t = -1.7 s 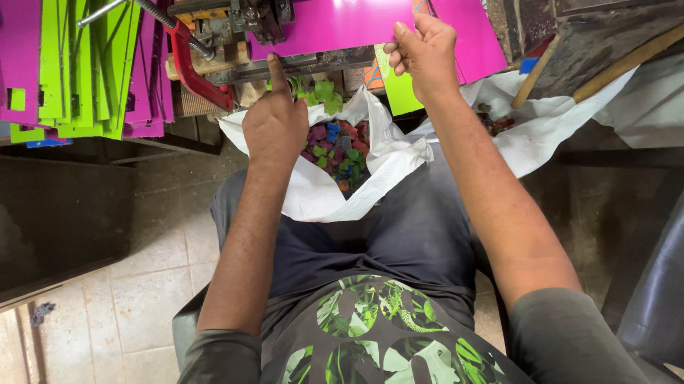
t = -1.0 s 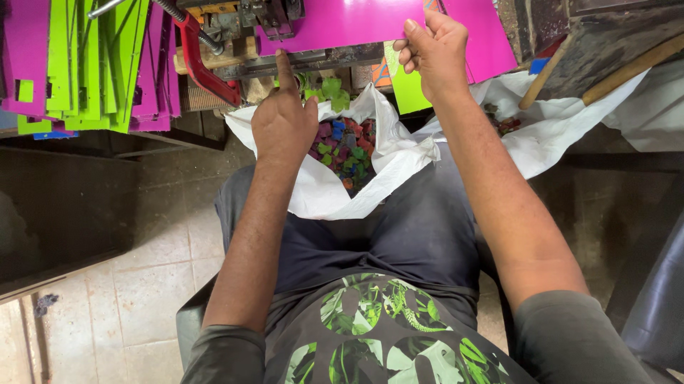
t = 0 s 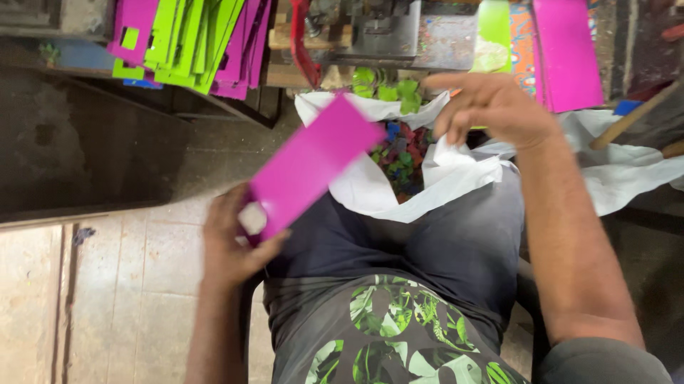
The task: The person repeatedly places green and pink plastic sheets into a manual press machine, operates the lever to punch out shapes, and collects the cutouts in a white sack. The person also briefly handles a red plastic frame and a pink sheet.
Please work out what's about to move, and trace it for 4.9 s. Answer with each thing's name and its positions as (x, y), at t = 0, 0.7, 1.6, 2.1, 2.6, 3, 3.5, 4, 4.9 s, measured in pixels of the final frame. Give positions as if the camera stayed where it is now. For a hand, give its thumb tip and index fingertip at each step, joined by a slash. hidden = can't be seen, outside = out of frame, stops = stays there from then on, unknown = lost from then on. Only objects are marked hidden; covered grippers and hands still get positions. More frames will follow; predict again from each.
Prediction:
pink plastic sheet: (310, 167) (144, 35) stops
pink plastic sheet: (566, 53) (566, 53) (522, 66) (487, 75) (468, 48) (428, 42) stops
left hand: (284, 226)/(245, 180) (167, 65)/(109, 34) outside (435, 123)/(434, 63) (407, 92)/(414, 39) (378, 91)/(367, 38) (381, 97)/(370, 41) (372, 98)/(367, 42) (393, 116)/(374, 58)
right hand: (464, 114)/(444, 85) (480, 95)/(518, 80) unknown

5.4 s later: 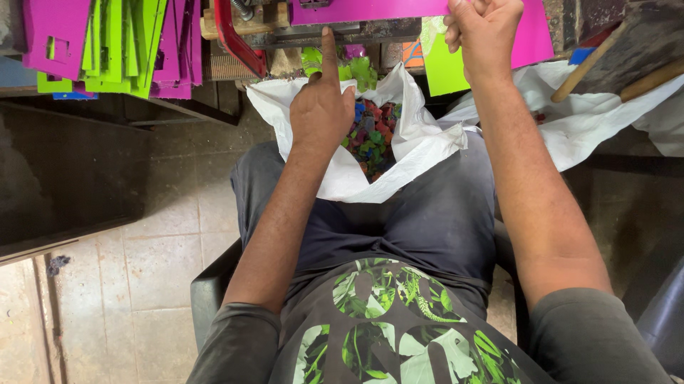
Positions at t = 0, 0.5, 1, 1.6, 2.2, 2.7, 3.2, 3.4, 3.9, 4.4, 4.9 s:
pink plastic sheet: (369, 10) (438, 28) (348, 116) (45, 29) (57, 19) stops
green plastic sheet: (441, 59) (441, 59) (441, 59) (437, 17) (518, 15) (443, 5) outside outside outside stops
clear plastic film scrap: (432, 34) (432, 34) (432, 34) (432, 34) (436, 19) (439, 7) outside outside outside stops
left hand: (350, 92)/(318, 33) (380, 95)/(336, 33) (322, 189)/(276, 126) (63, 28)/outside (407, 92)/(394, 81) (426, 14)/(428, 13) (398, 47)/(375, 1) (365, 55)/(341, 3) (351, 78)/(326, 22) (355, 80)/(327, 22) (354, 83)/(327, 22)
right hand: outside/(455, 10) outside (435, 51)/(417, 27) (425, 85)/(471, 50) (515, 18)/(503, 6) (491, 60)/outside (486, 13)/(500, 13) (447, 15)/outside (437, 16)/outside (438, 15)/(448, 1) outside

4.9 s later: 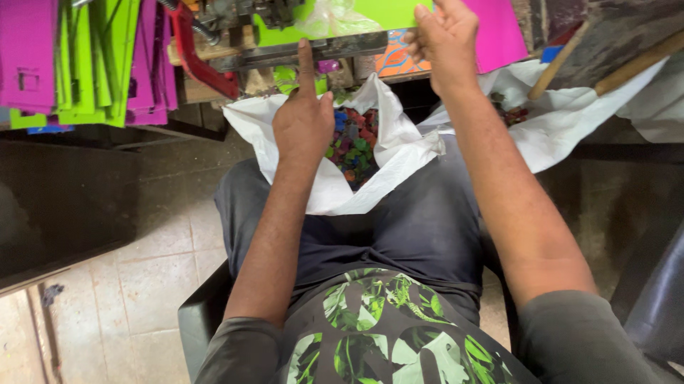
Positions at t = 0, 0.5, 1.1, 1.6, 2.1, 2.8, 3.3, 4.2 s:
green plastic sheet: (342, 18) (339, 12) (344, 17) (403, 63) (334, 108) (306, 111) (311, 141) (72, 181)
clear plastic film scrap: (333, 18) (330, 13) (334, 16) (394, 68) (334, 124) (321, 139) (329, 184) (361, 62)
left hand: (329, 99)/(296, 44) (327, 101)/(293, 47) (329, 105)/(297, 49) (299, 111)/(305, 103) (324, 174)/(332, 157) (309, 179)/(312, 173) (282, 207)/(288, 199) (118, 254)/(120, 246)
right hand: (419, 8)/outside (417, 10)/outside (421, 9)/(412, 4) (478, 10)/(473, 15) (360, 101)/(360, 57) (328, 127)/(333, 117) (368, 186)/(368, 185) (367, 104)/(388, 104)

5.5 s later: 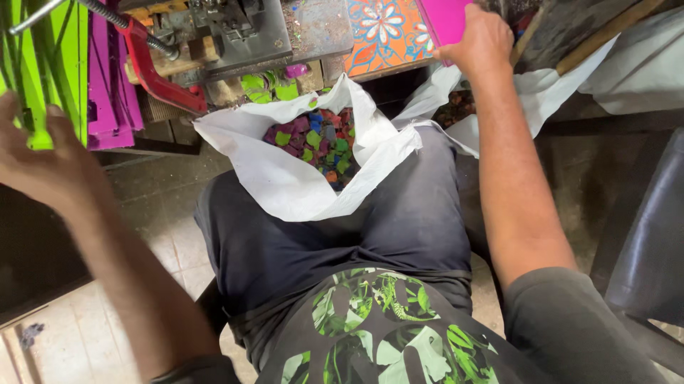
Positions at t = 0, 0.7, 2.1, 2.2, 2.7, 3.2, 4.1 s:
green plastic sheet: (27, 69) outside stops
pink plastic sheet: (449, 21) (384, 38) (307, 24) (308, 23) (309, 22) (308, 22) (307, 15)
left hand: (50, 117)/(8, 99) (347, 35)/(351, 39) (285, 100)/(247, 48) (287, 99)/(247, 47) (292, 99)/(247, 46) (291, 99)/(246, 47) (287, 102)/(243, 50)
right hand: (437, 53)/(462, 21) (449, 73)/(437, 32) (366, 27)/outside (365, 30)/outside (366, 30)/outside (368, 29)/outside (381, 13)/outside

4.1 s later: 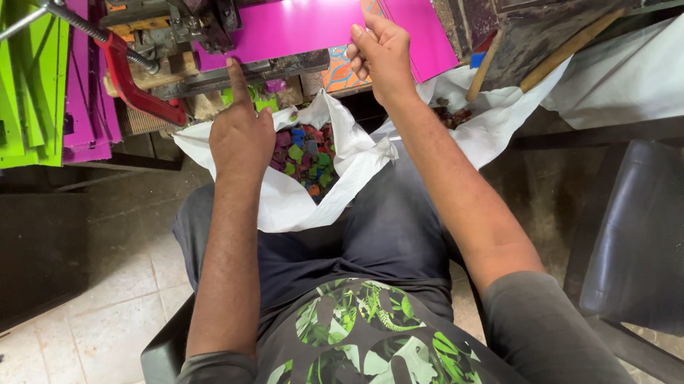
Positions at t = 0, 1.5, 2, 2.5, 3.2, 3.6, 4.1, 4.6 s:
pink plastic sheet: (283, 28) (305, 93) (76, 199) outside outside stops
pink plastic sheet: (425, 37) (425, 37) (407, 9) (403, 10) (403, 22) (398, 18) (332, 27) (328, 25)
left hand: (266, 113)/(222, 62) (313, 170)/(254, 103) (120, 258)/(26, 233) outside (345, 83)/(351, 94) (334, 64)/(342, 73) (306, 59)/(320, 61) (310, 80)/(282, 31)
right hand: (355, 28)/(348, 10) (357, 51)/(335, 28) (403, 62)/(425, 21) (418, 63)/(434, 25) (442, 57)/(444, 14) (424, 50)/(436, 17) (389, 55)/(388, 6) (389, 30)/(397, 19)

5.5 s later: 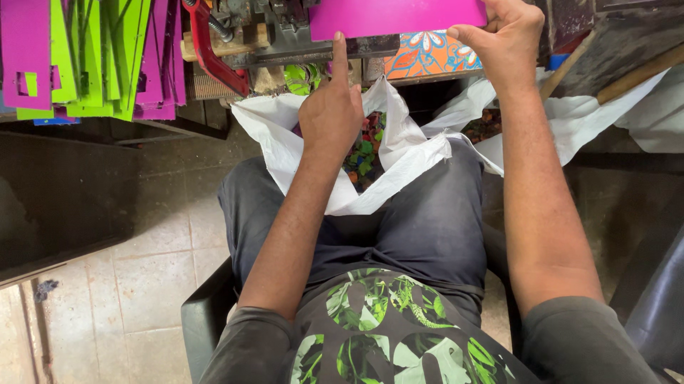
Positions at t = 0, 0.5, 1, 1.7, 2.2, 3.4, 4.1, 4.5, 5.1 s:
pink plastic sheet: (398, 16) (399, 18) (399, 20) (357, 24) (357, 25) (358, 25) (358, 24) (358, 24) (421, 44)
left hand: (358, 89)/(331, 32) (364, 96)/(331, 35) (366, 96)/(330, 37) (337, 89)/(289, 40) (338, 87)/(290, 43) (337, 88)/(290, 41) (338, 87)/(292, 39) (339, 83)/(294, 40) (360, 102)/(347, 99)
right hand: (449, 28)/(467, 15) (460, 27)/(469, 23) (459, 29)/(470, 26) (411, 32)/(423, 7) (413, 32)/(425, 5) (424, 23)/(434, 17) (429, 20)/(427, 10) (433, 17)/(429, 11) outside

